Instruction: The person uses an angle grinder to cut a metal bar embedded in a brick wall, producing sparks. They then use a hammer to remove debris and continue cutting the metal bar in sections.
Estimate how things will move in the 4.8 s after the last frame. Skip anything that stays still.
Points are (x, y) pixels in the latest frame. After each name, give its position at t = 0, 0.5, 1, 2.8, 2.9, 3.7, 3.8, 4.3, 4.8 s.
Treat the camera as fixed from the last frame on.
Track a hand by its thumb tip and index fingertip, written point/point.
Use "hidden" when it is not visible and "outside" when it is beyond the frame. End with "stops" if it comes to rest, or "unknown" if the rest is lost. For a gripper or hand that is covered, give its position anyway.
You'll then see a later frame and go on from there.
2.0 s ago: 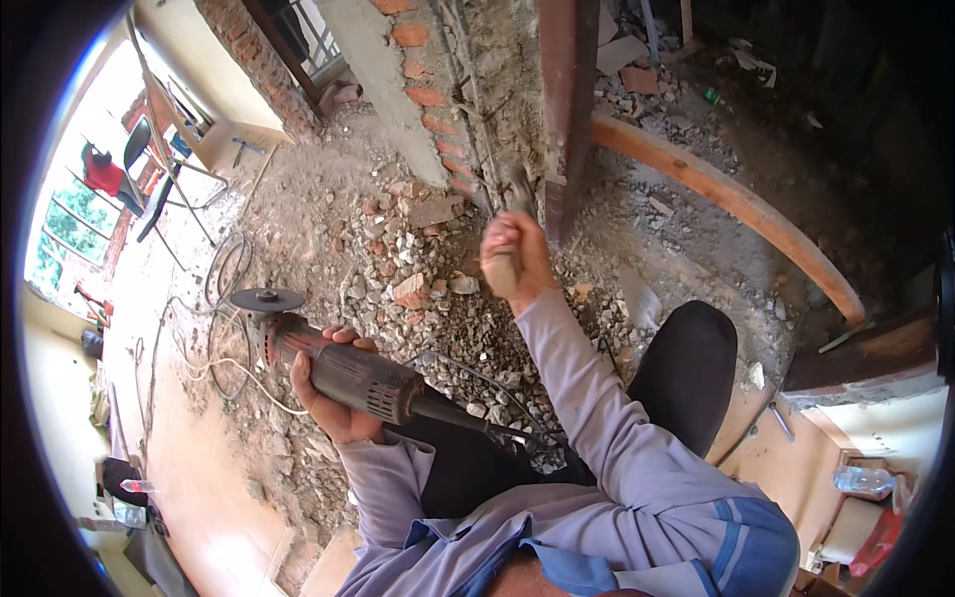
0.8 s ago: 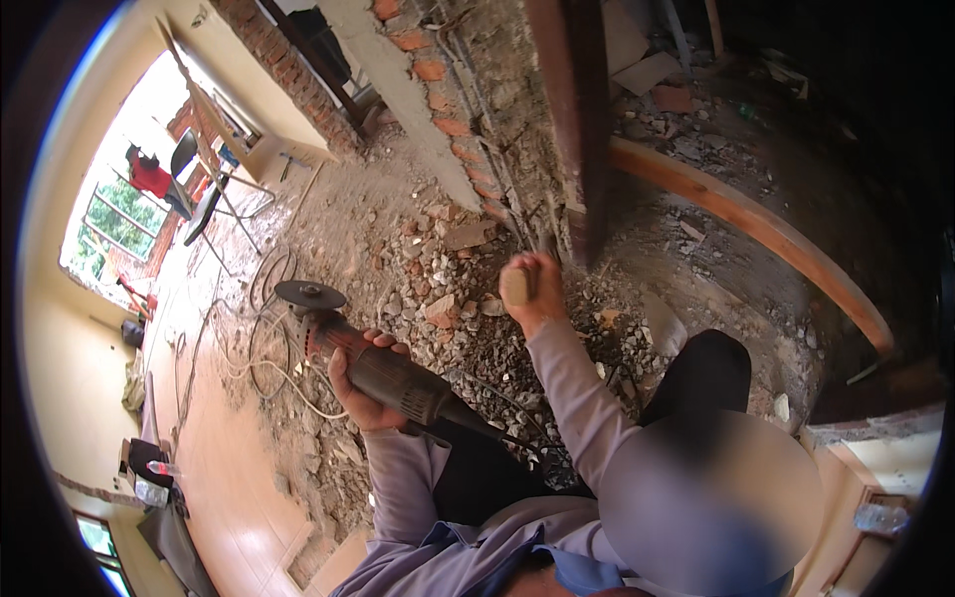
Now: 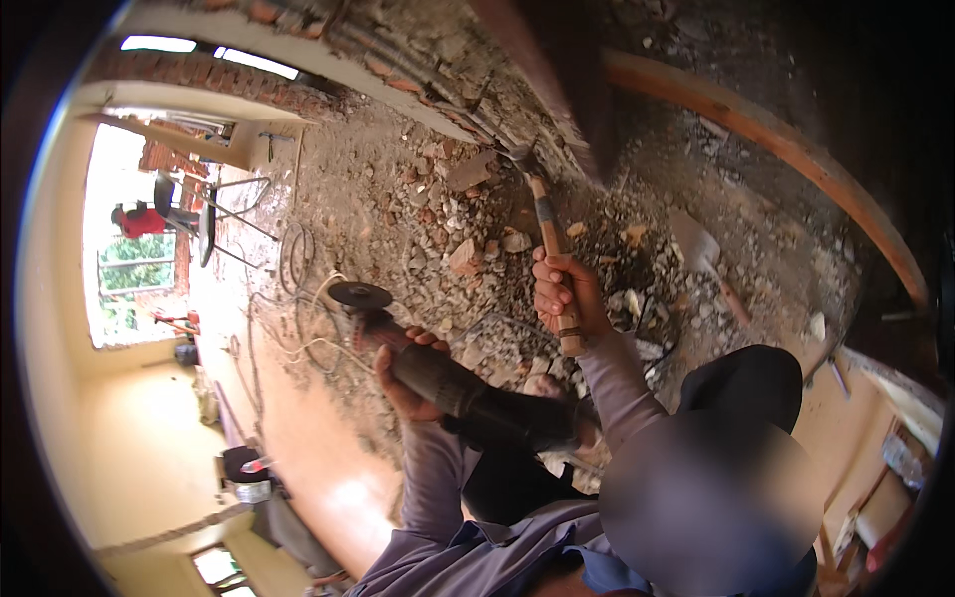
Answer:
angle grinder with orange disc: (422, 370) (336, 478) (350, 494) (365, 512) (367, 512) (408, 459) (405, 460) (264, 438) (100, 464)
hammer with wooden handle: (548, 239) (615, 320) (572, 299) (551, 303) (570, 324) (780, 340) hidden hidden hidden
left hand: (377, 350)/(405, 332) (320, 459)/(353, 464) (341, 488)/(373, 500) (351, 508)/(384, 521) (353, 507)/(386, 518) (349, 450)/(429, 455) (342, 444)/(427, 446) (243, 435)/(337, 406) (113, 490)/(136, 423)
right hand: (551, 254)/(552, 261) (617, 299)/(615, 309) (560, 298)/(558, 308) (494, 286)/(499, 303) (527, 311)/(532, 329) (739, 368)/(750, 354) (666, 438)/(665, 411) outside/(358, 536) unknown

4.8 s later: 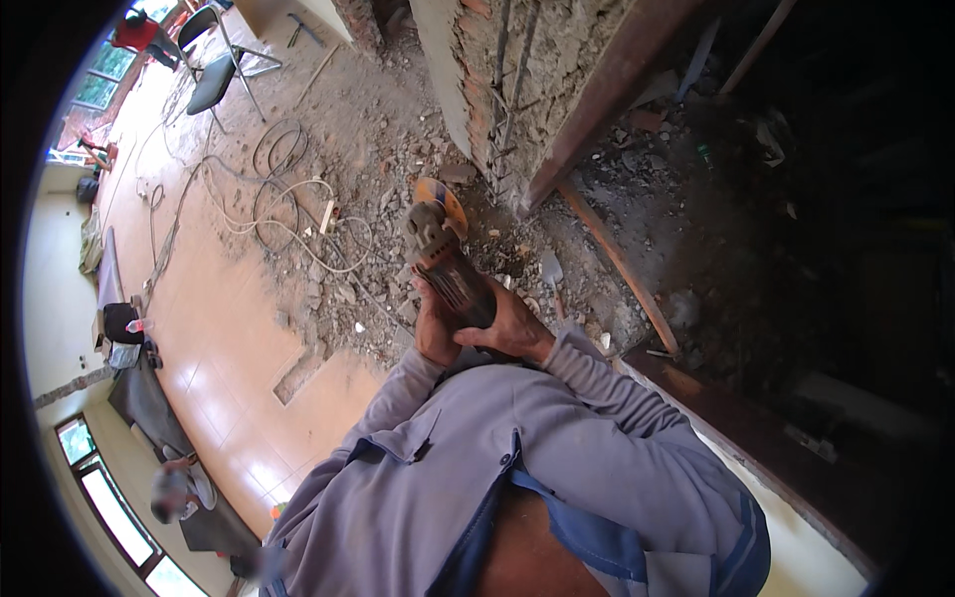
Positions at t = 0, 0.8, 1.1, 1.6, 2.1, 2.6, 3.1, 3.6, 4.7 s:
angle grinder with orange disc: (448, 269) (444, 280) (439, 294) (413, 269) (392, 263) (479, 240) (495, 231) (504, 208) (605, 125)
left hand: (412, 278)/(458, 262) (410, 305)/(456, 267) (406, 311)/(450, 281) (383, 282)/(426, 267) (348, 275)/(407, 251) (434, 243)/(475, 220) (451, 237)/(499, 215) (450, 198)/(514, 192) (634, 141)/(630, 137)
right hand: (464, 339)/(470, 274) (481, 342)/(474, 274) (469, 353)/(463, 289) (415, 330)/(439, 276) (401, 329)/(420, 262) (465, 319)/(484, 241) (504, 309)/(514, 236) (495, 288)/(518, 218) (596, 207)/(607, 162)

